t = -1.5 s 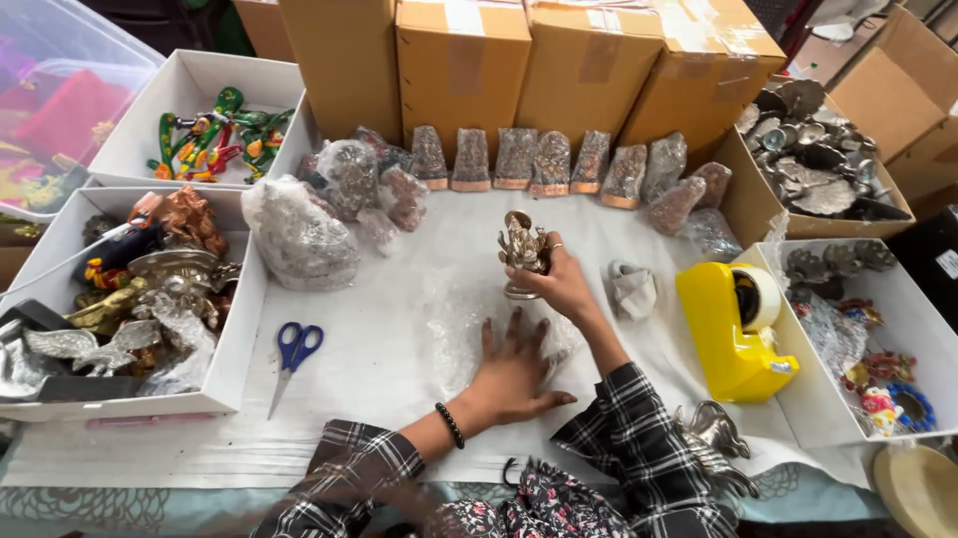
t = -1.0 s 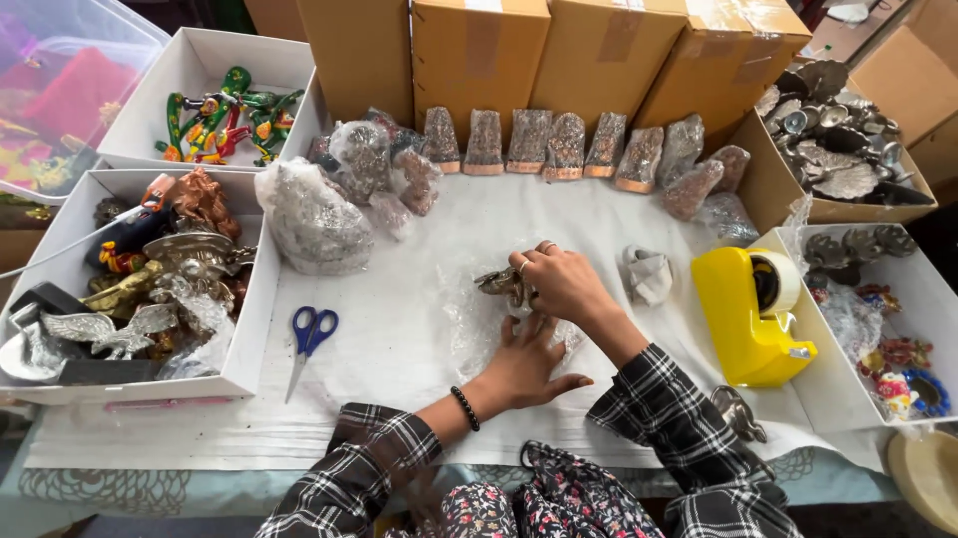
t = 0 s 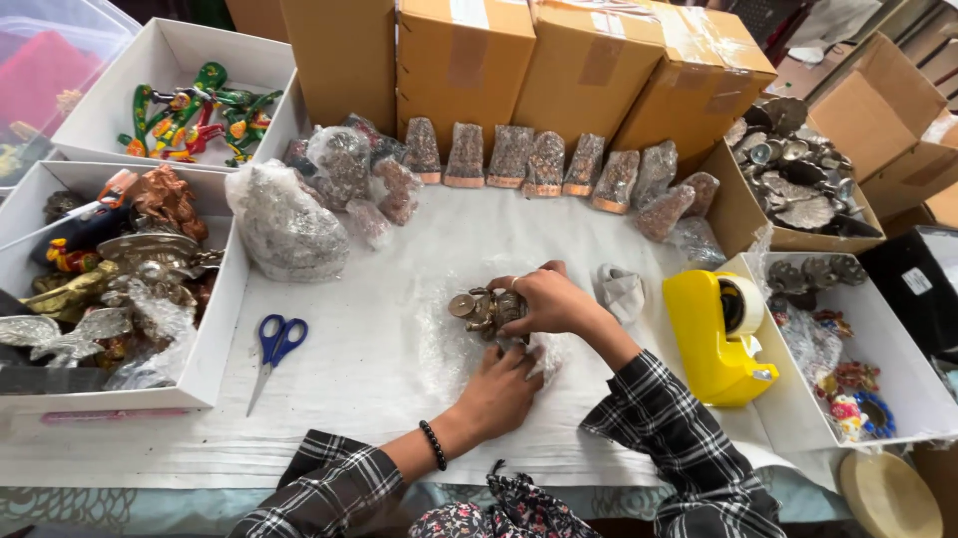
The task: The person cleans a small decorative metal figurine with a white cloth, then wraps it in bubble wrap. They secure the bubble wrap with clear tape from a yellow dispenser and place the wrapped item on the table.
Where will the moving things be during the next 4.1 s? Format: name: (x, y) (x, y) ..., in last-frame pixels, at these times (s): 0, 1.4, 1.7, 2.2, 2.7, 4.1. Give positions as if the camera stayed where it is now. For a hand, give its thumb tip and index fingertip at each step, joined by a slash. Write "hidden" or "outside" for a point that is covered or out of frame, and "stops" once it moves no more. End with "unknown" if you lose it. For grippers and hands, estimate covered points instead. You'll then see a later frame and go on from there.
small silver metal figurine: (488, 311) (505, 312) (506, 313) (519, 315) (513, 322) (512, 311)
clear bubble wrap sheet: (473, 332) (490, 333) (489, 327) (492, 341) (498, 340) (496, 327)
left hand: (530, 393)/(550, 364) (505, 273)/(497, 239) (528, 264)/(523, 246) (525, 289)/(534, 285) (472, 288)/(486, 278) (499, 320)/(499, 317)
right hand: (506, 335)/(491, 290) (528, 341)/(511, 294) (530, 347)/(517, 293) (535, 315)/(556, 273) (538, 314)/(554, 306) (530, 323)/(493, 299)

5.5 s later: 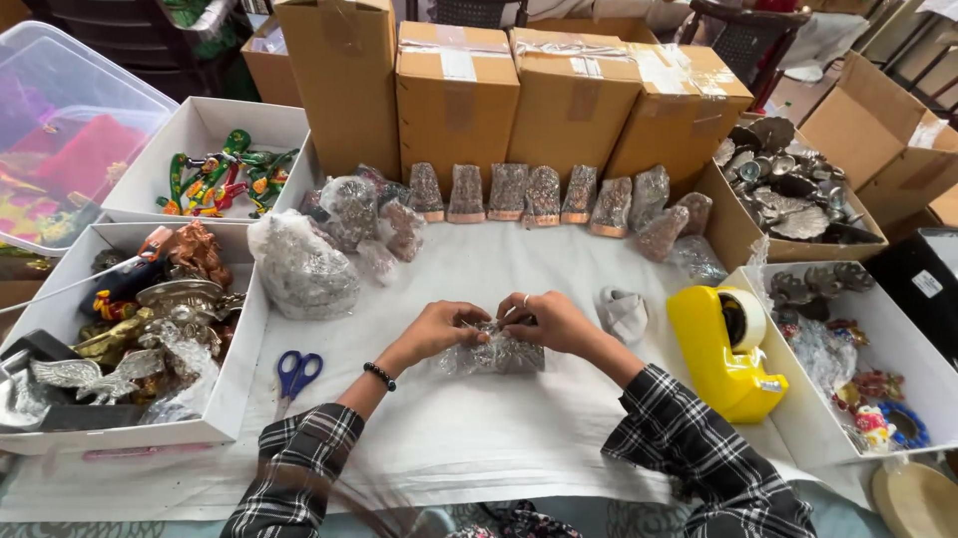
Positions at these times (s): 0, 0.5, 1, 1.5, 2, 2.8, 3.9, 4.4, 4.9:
small silver metal figurine: (504, 347) (516, 356) (518, 360) (528, 359) (523, 363) (521, 358) (495, 347) (491, 349) (515, 331)
clear bubble wrap sheet: (494, 356) (513, 359) (527, 368) (537, 370) (535, 368) (528, 362) (490, 352) (487, 352) (521, 334)
strip of clear tape: hidden hidden hidden (780, 362) (782, 376) (779, 387) (501, 331) (497, 328) hidden
left hand: (484, 341)/(489, 321) (498, 345)/(494, 323) (491, 365)/(489, 343) (498, 364)/(497, 350) (490, 368)/(490, 356) (485, 366)/(484, 354) (488, 330)/(486, 319) (487, 332)/(488, 320) (498, 350)/(495, 312)
right hand: (507, 333)/(504, 315) (558, 356)/(546, 330) (785, 368)/(781, 354) (778, 370)/(803, 354) (793, 393)/(809, 386) (784, 405)/(806, 392) (507, 346)/(511, 314) (501, 321)/(511, 296) (549, 295)/(552, 304)

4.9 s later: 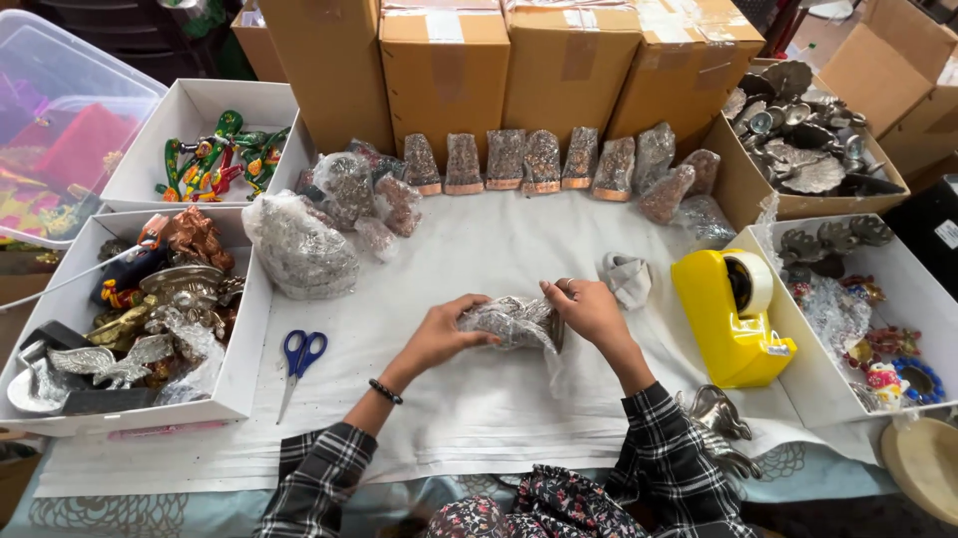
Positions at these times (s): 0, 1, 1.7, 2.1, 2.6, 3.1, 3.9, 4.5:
small silver metal figurine: (513, 323) (504, 304) (510, 299) (507, 305) (508, 308) (523, 304) (515, 303) (515, 305)
clear bubble wrap sheet: (519, 326) (492, 298) (504, 286) (503, 296) (501, 295) (521, 292) (514, 291) (513, 290)
left hand: (496, 343)/(492, 304) (492, 334)/(481, 325) (522, 349)/(515, 335) (515, 354)/(514, 345) (517, 357)/(512, 315) (508, 348)/(508, 301) (509, 327)/(491, 319) (510, 328)/(495, 315)
right hand: (546, 284)/(550, 293) (539, 334)/(552, 315) (531, 343)/(526, 329) (518, 379)/(516, 374) (538, 330)/(528, 303) (537, 336)/(539, 306) (535, 323)/(537, 308) (525, 336)/(534, 313)

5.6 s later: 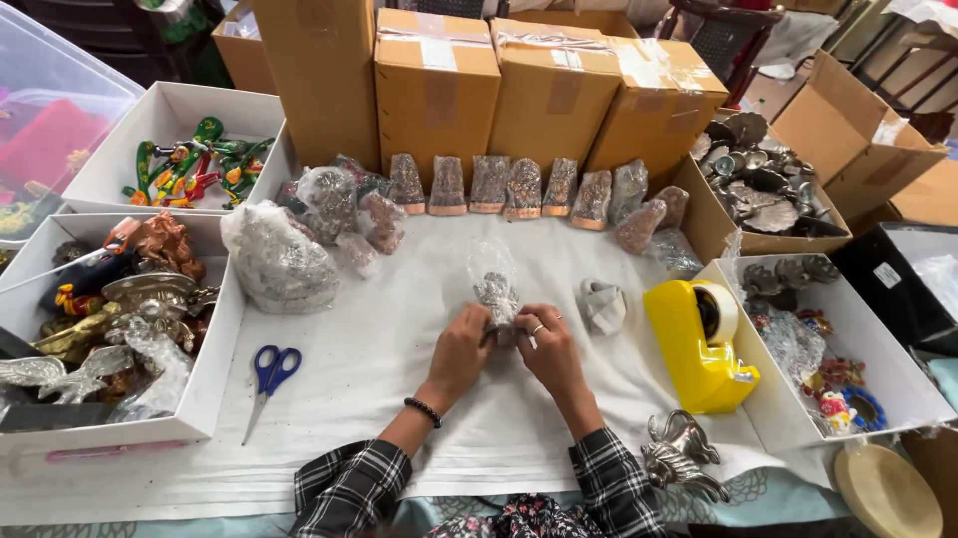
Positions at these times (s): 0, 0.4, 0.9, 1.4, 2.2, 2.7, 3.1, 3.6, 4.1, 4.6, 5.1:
small silver metal figurine: (497, 305) (493, 303) (503, 328) (493, 337) (505, 335) stops
clear bubble wrap sheet: (494, 291) (491, 284) (501, 315) (500, 319) (507, 317) (511, 314) (508, 315) stops
left hand: (492, 338)/(484, 318) (479, 343)/(487, 335) (496, 332)/(469, 302) (482, 306)/(503, 316) (521, 326)/(503, 292) (518, 310)/(507, 279) (518, 314)/(515, 288) (512, 314)/(518, 285) (520, 308)/(523, 291) (518, 301)/(513, 278) (523, 301)/(529, 276)
right hand: (520, 340)/(516, 321) (514, 344)/(515, 346) (532, 317)/(549, 288) (506, 331)/(500, 307) (517, 311)/(518, 298) (542, 319)/(538, 313) (532, 308)/(534, 304) (524, 314)/(529, 286) (529, 316)/(544, 275) (531, 311)/(535, 306) (526, 297)/(535, 263)

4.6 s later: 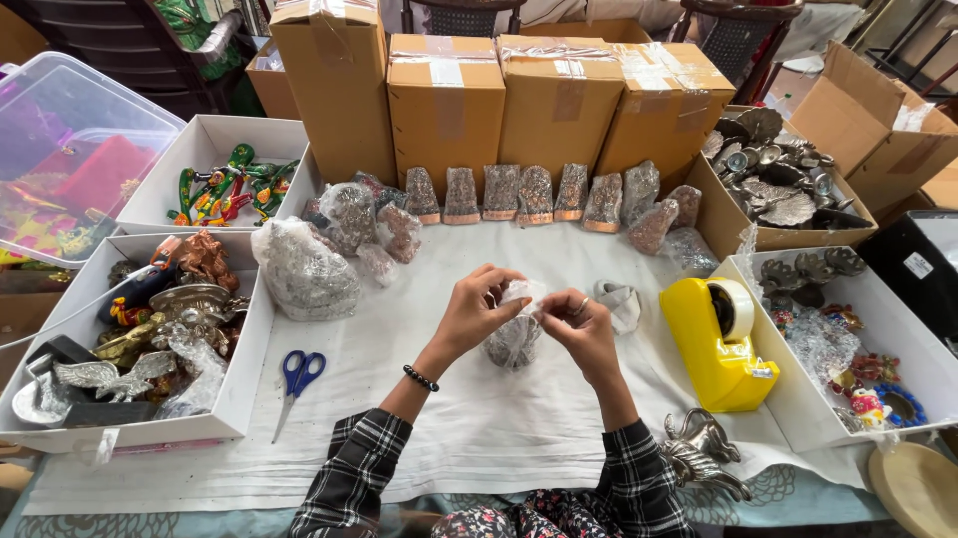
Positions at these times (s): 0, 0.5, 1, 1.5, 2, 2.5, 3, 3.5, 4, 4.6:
left hand: (528, 301)/(523, 280) (531, 301)/(537, 276) (525, 307)/(530, 280) (524, 304)/(528, 283) (528, 306)/(531, 287) (529, 309)/(519, 268) (527, 317)/(534, 298) (521, 334)/(533, 300) (514, 336)/(521, 295) (507, 331)/(500, 284)
right hand: (543, 312)/(547, 307) (536, 298)/(545, 264) (540, 295)/(537, 282) (537, 302)/(527, 284) (526, 302)/(527, 294) (526, 308)/(524, 294) (530, 323)/(527, 310) (534, 342)/(534, 332) (527, 364)/(524, 353) (540, 362)/(521, 343)

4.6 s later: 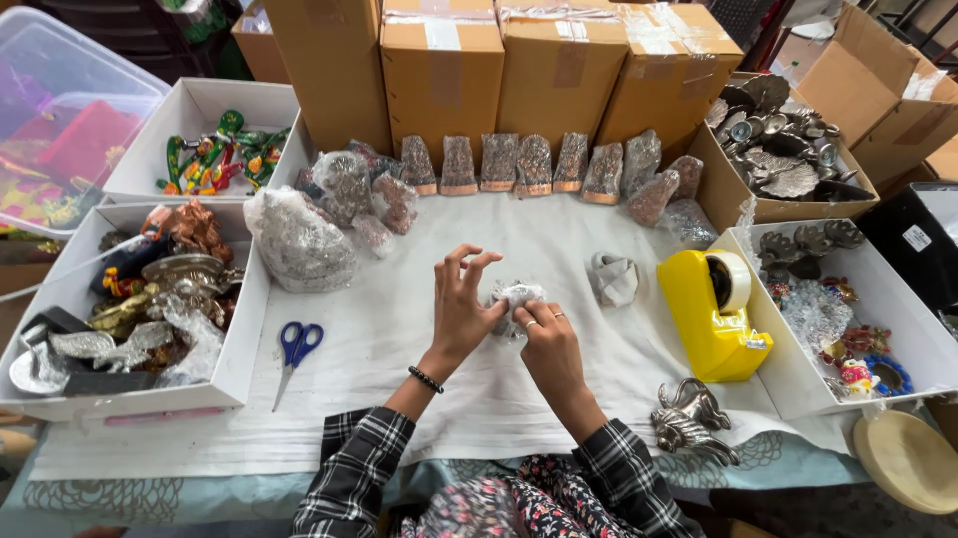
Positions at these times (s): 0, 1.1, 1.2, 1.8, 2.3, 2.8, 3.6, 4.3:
left hand: (503, 301)/(498, 254) (513, 308)/(524, 317) (513, 306)/(524, 315) (526, 322)/(517, 327) (520, 325)/(505, 318) (514, 330)/(515, 320) (518, 322)/(493, 302) (523, 328)/(511, 290)
right hand: (536, 333)/(518, 314) (530, 336)/(510, 325) (531, 336)/(511, 325) (536, 344)/(524, 338) (551, 336)/(544, 323) (534, 328)/(528, 322) (529, 326)/(525, 319) (631, 265)/(638, 246)

